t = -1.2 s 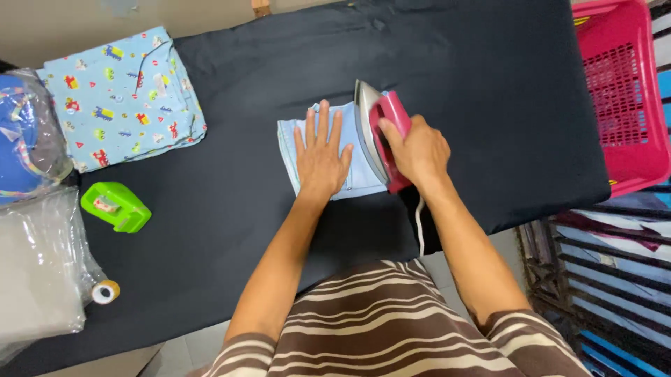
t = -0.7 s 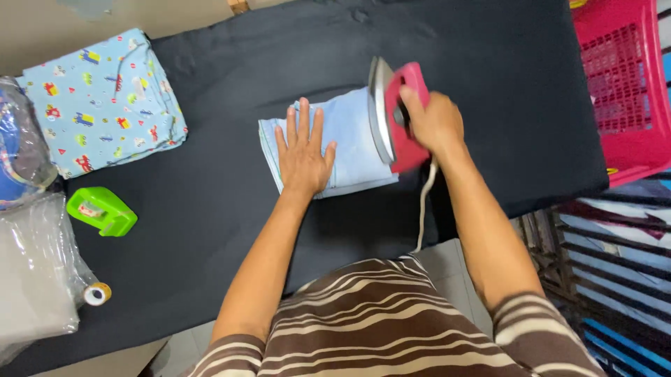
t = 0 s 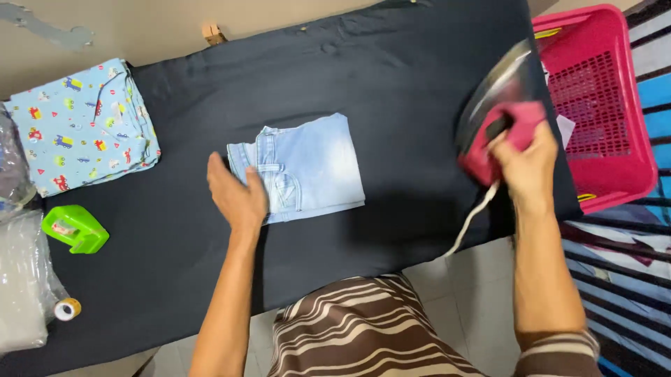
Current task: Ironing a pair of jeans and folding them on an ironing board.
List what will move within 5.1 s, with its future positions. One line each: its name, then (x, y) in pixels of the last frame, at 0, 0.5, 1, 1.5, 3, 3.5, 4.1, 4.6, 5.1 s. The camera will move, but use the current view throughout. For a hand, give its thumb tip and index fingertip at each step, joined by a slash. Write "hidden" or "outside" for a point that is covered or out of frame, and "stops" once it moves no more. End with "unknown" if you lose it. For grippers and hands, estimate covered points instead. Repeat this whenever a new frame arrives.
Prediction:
pink clothes iron: (501, 120) (507, 119) (498, 103) stops
folded light blue jeans: (299, 170) (294, 169) (298, 170) (290, 174) (241, 186) (241, 186) hidden hidden hidden
folded blue cartoon-print clothes: (84, 128) (84, 128) (84, 128) (84, 128) (79, 113) (132, 115) (189, 180) (201, 188) (197, 186)
left hand: (253, 170)/(217, 153) (250, 180)/(236, 174) (245, 173)/(233, 176) (220, 202)/(218, 197) (41, 150)/(5, 147) (91, 124)/(91, 126) (134, 204)/(125, 198) (157, 210)/(141, 206) (145, 202)/(145, 199)
right hand: (496, 142)/(509, 128) (491, 128)/(504, 126) (390, 169)/(397, 163) (298, 156)/(303, 152) (93, 102)/(101, 90) (145, 97)/(151, 90) (224, 171)/(232, 161) (231, 179)/(247, 171) (224, 171)/(236, 161)

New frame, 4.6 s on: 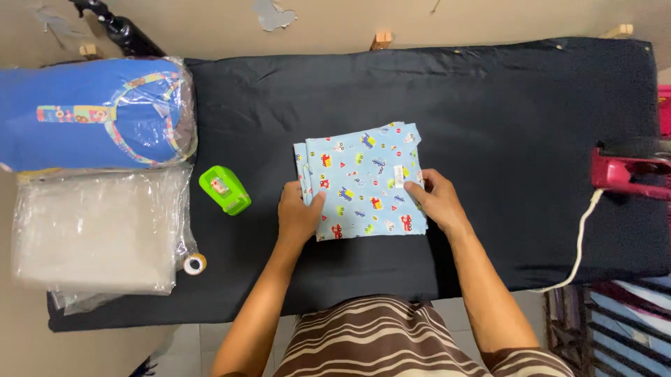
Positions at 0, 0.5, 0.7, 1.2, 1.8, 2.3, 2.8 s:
folded blue cartoon-print clothes: (363, 182) (360, 179) (312, 141) (251, 83) (254, 85) stops
left hand: (323, 193)/(304, 185) (315, 182)/(305, 179) (267, 149)/(251, 142) (220, 91)/(185, 79) (221, 99)/(186, 75) (365, 215)/(350, 184) (385, 205)/(360, 178)
right hand: (405, 183)/(412, 177) (400, 174)/(407, 166) (356, 141)/(364, 133) (290, 94)/(304, 90) (303, 99)/(316, 89) (411, 194)/(422, 182) (496, 210)/(525, 189)

